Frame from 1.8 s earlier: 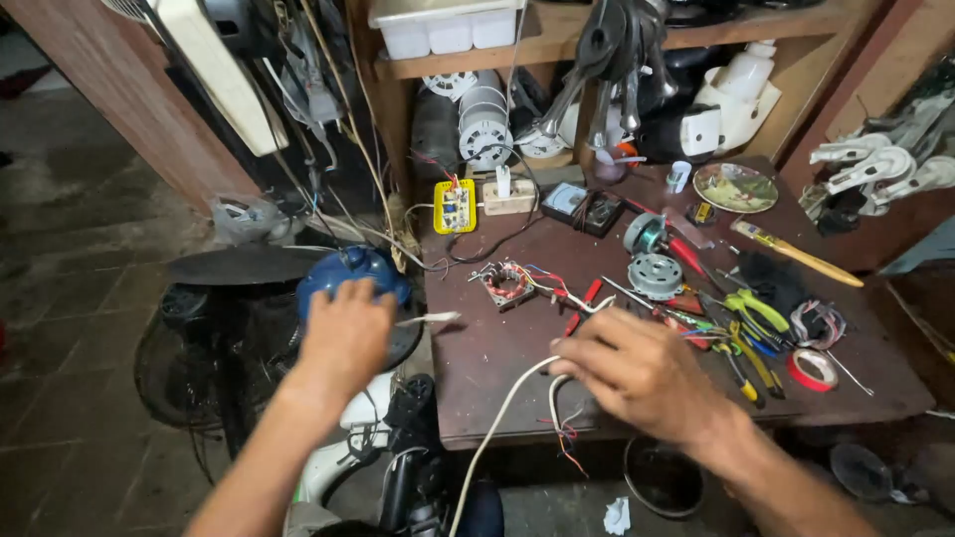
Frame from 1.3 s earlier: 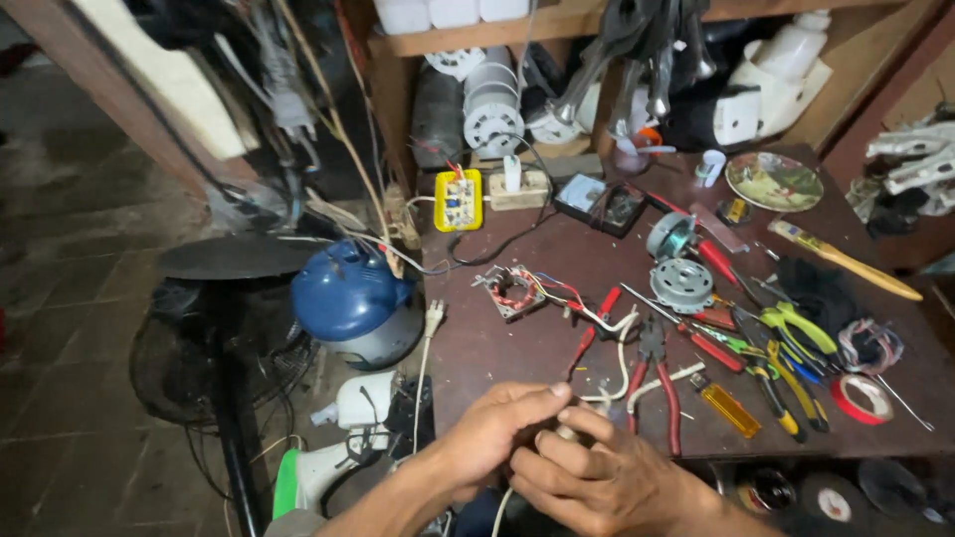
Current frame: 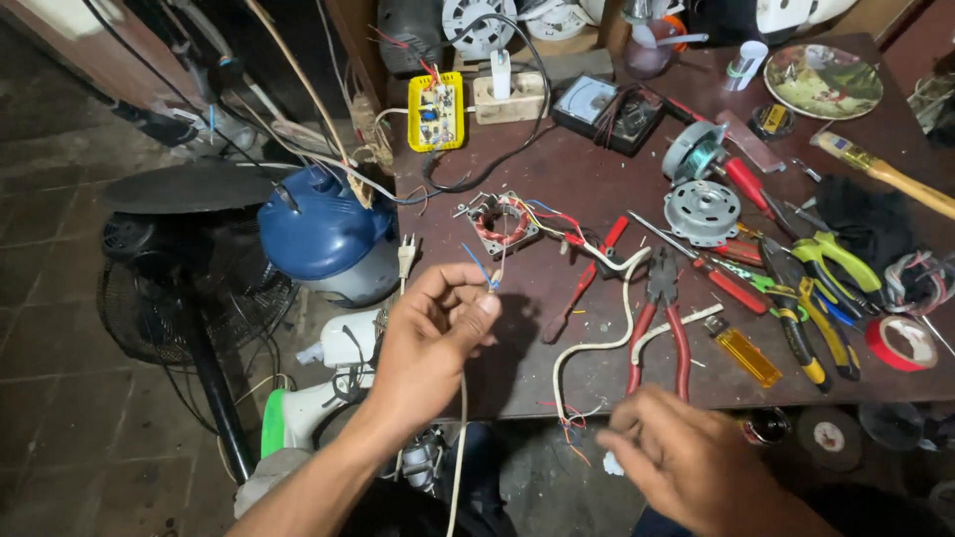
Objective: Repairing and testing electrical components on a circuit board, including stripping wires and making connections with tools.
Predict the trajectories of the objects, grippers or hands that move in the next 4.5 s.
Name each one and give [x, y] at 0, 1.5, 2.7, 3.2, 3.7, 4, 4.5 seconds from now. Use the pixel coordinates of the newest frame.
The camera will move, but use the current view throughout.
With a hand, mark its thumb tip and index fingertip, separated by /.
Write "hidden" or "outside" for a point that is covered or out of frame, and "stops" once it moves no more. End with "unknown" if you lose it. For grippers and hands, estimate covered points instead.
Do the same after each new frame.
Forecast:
white power cord with plug: [463, 418] [409, 351] [410, 356] [408, 353] [408, 342] [410, 341] [406, 359]
white stator cable with coloured wire ends: [627, 321] [644, 320] [642, 323] [641, 318] [640, 305] [648, 301] [668, 311]
left hand: [494, 303]/[488, 280] [605, 400]/[612, 393] [588, 410]/[599, 373] [608, 416]/[615, 409] [622, 404]/[624, 396] [628, 404]/[635, 386] [612, 352]/[619, 351]
right hand: [605, 439]/[622, 437] [612, 420]/[619, 406] [622, 406]/[626, 409] [630, 422]/[638, 414] [633, 401]/[645, 386] [633, 391]/[650, 377] [660, 379]/[663, 369]

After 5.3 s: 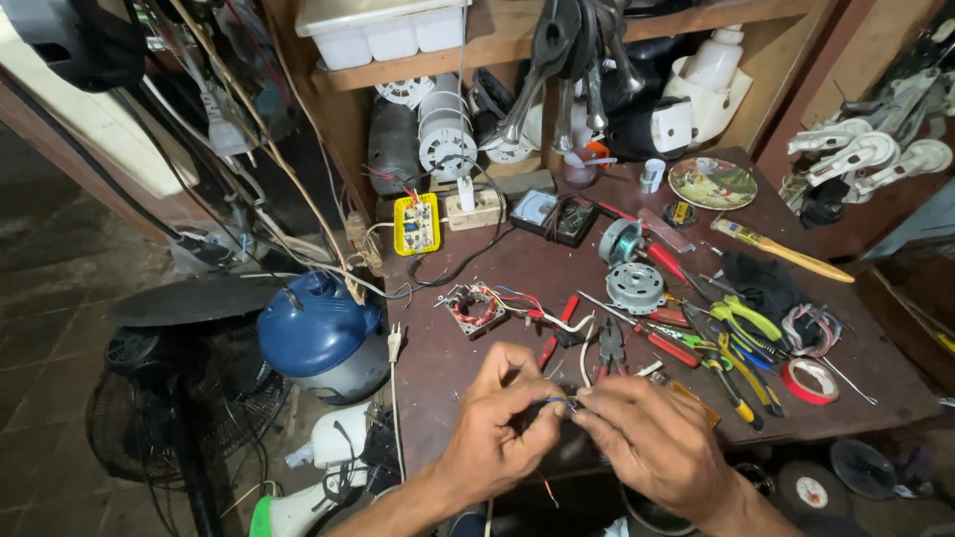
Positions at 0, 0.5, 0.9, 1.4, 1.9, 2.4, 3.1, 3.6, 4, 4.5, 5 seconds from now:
white power cord with plug: [395, 410] [396, 413] [398, 410] [398, 409] [398, 408] [400, 413] [477, 467] [475, 462] [456, 453] [478, 480] [400, 408]
left hand: [559, 405]/[564, 400] [564, 423]/[569, 410] [561, 411]/[569, 403] [558, 412]/[563, 397] [562, 412]/[567, 400] [564, 411]/[573, 399] [502, 352]/[505, 350] [494, 348]/[503, 350] [472, 341]/[477, 344] [520, 383]/[511, 372] [562, 418]/[572, 417]
right hand: [581, 415]/[586, 400] [582, 431]/[586, 442] [584, 423]/[582, 411] [591, 421]/[595, 403] [591, 422]/[582, 427] [584, 419]/[586, 429] [562, 468]/[560, 465] [543, 447]/[534, 438] [592, 410]/[587, 411] [624, 397]/[629, 394] [618, 428]/[613, 418]

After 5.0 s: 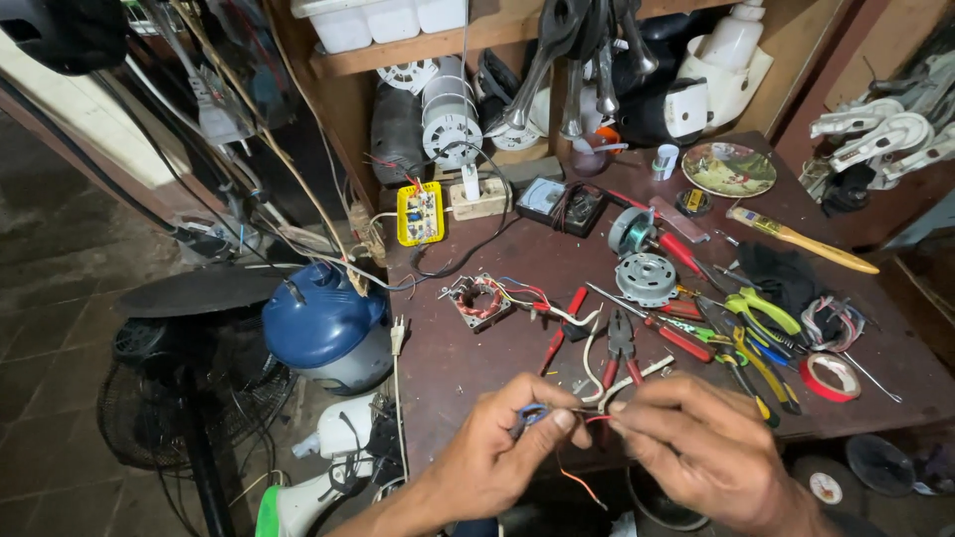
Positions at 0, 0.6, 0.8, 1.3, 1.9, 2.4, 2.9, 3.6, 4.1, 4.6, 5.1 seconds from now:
left hand: [567, 417]/[577, 415] [575, 423]/[587, 414] [577, 425]/[584, 415] [572, 433]/[577, 431] [568, 430]/[575, 430] [569, 430]/[576, 434] [578, 428]/[578, 429] [571, 430]/[575, 427] [566, 426]/[570, 432] [573, 430]/[574, 428] [576, 434]/[578, 429]
right hand: [626, 427]/[621, 417] [597, 427]/[594, 413] [595, 426]/[593, 412] [602, 439]/[598, 434] [597, 430]/[600, 423] [668, 392]/[665, 396] [598, 430]/[596, 417] [595, 431]/[592, 420] [599, 426]/[590, 411] [594, 433]/[605, 445] [595, 436]/[596, 443]

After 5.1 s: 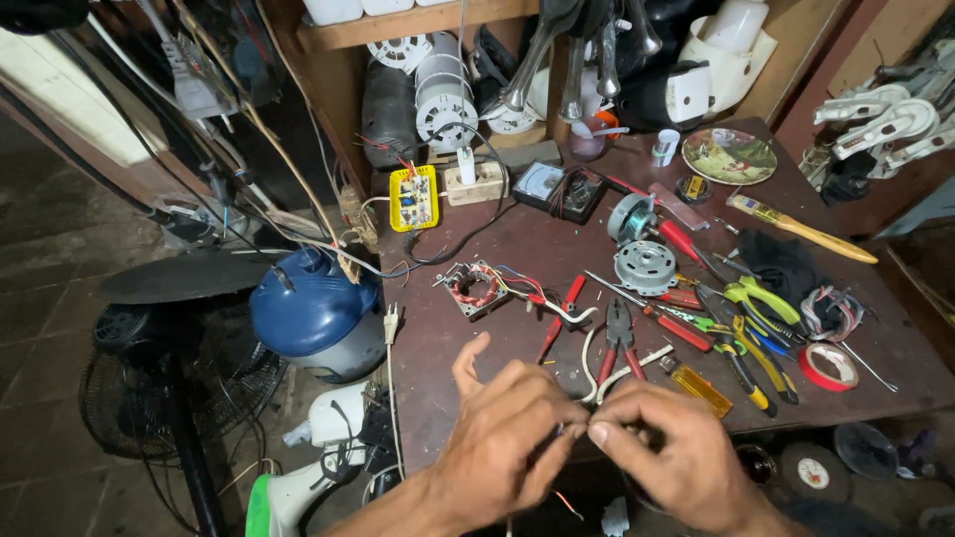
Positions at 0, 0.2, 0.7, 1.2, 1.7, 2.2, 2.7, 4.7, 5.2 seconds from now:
white power cord with plug: [391, 397] [390, 399] [391, 399] [395, 396] [393, 397] [395, 398] [394, 400] outside outside
white stator cable with coloured wire ends: [585, 355] [583, 355] [584, 355] [586, 354] [585, 357] [586, 355] [589, 352] [587, 383] [587, 383]
left hand: [578, 428]/[581, 423] [571, 422]/[576, 423] [579, 425]/[581, 420] [576, 413]/[578, 420] [577, 429]/[591, 429] [575, 408]/[578, 411] [586, 430]/[586, 414] unknown
right hand: [596, 429]/[596, 436] [596, 422]/[598, 440] [595, 426]/[601, 422] [605, 428]/[603, 415] [598, 437]/[608, 438] [601, 416]/[595, 404] [597, 421]/[600, 426] unknown

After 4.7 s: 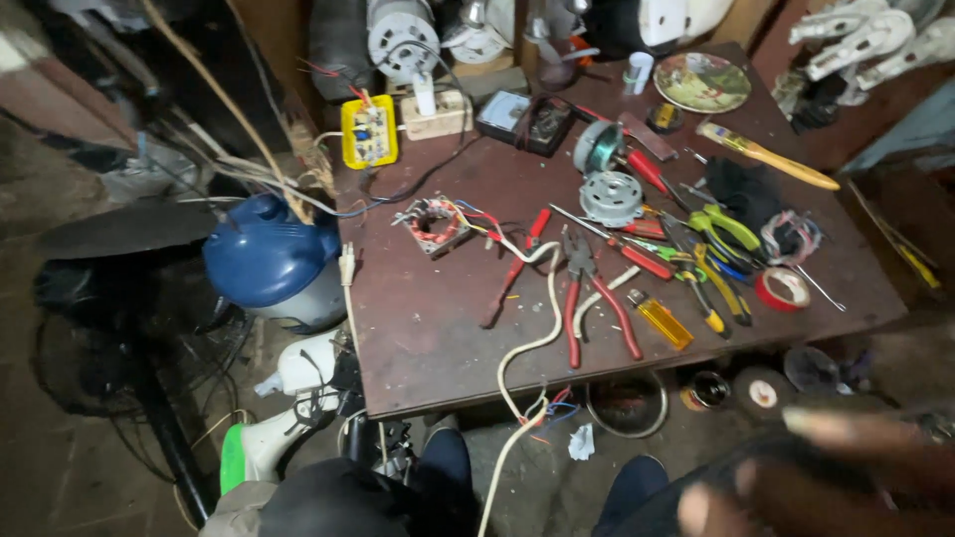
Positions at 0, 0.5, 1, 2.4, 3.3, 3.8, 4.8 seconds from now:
white power cord with plug: [495, 477] [495, 477] [495, 477] [294, 229] [291, 284] [301, 277] [297, 278]
red-handled combination pliers: [586, 291] [586, 291] [586, 291] [586, 291] [634, 271] [432, 324] [431, 310]

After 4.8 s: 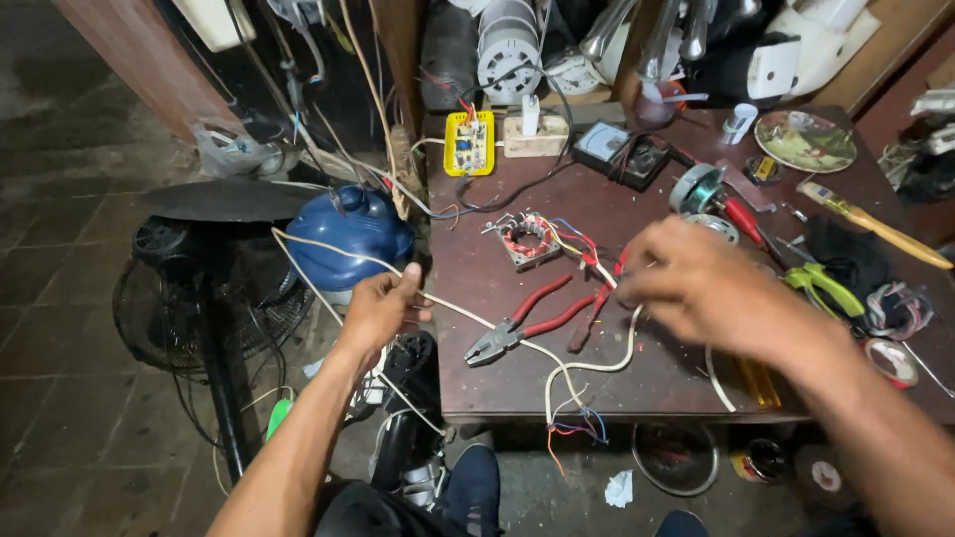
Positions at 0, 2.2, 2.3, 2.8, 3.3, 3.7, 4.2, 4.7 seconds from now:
white power cord with plug: [391, 270] [381, 290] [385, 288] [435, 297] [464, 311] stops
thin red brush: [600, 301] [833, 253] stops
left hand: [417, 265]/[415, 294] [387, 420]/[393, 405] [361, 401]/[370, 376] [356, 220]/[370, 213] [478, 280]/[454, 247] [457, 249]/[446, 239] stops

